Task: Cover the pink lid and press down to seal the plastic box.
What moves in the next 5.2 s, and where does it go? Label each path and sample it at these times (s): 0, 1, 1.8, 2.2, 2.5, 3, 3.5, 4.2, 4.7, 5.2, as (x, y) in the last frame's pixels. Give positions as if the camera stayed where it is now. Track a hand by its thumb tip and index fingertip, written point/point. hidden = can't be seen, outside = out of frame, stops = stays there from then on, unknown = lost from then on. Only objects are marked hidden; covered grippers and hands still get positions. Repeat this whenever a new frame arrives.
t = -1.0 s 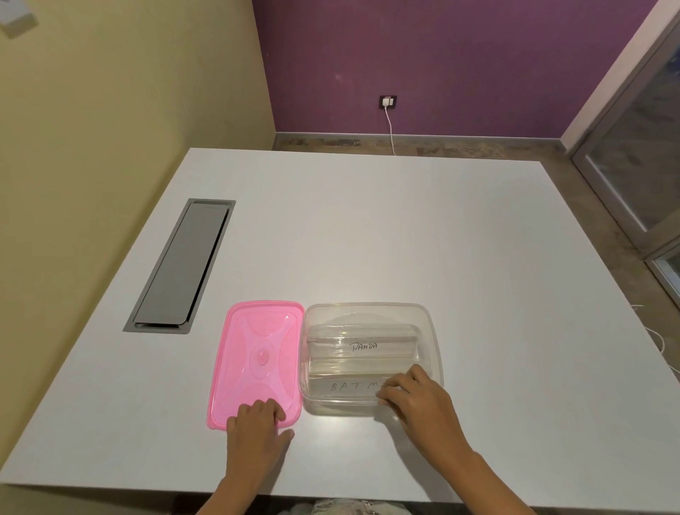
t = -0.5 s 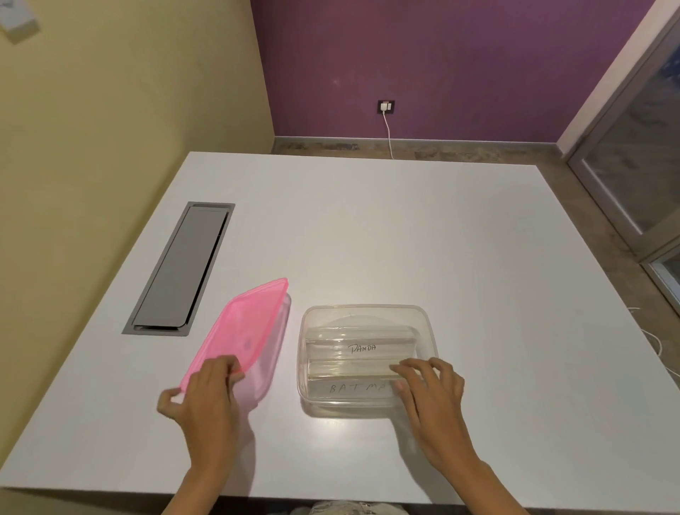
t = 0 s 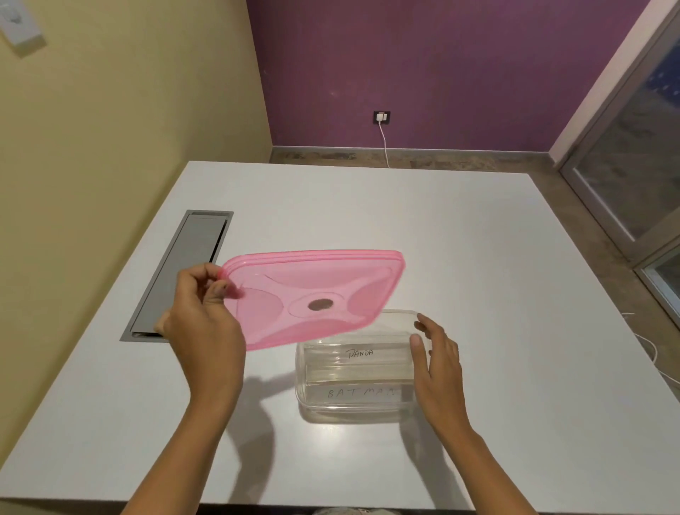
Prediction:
pink plastic lid: (314, 301) (368, 356) stops
left hand: (214, 289)/(229, 277) (309, 330)/(298, 319) (314, 332)/(300, 317) (316, 326)/(304, 314) (308, 302)/(309, 315) (313, 293)/(313, 303) (336, 337)/(318, 307) stops
right hand: (416, 335)/(412, 317) (431, 378)/(435, 372) (420, 311)/(411, 319) (424, 320)/(415, 324) (423, 320)/(414, 323) (423, 318)/(414, 321) (423, 316)/(414, 320) (413, 310)/(412, 307) (401, 339)/(411, 313) (402, 341)/(410, 319)

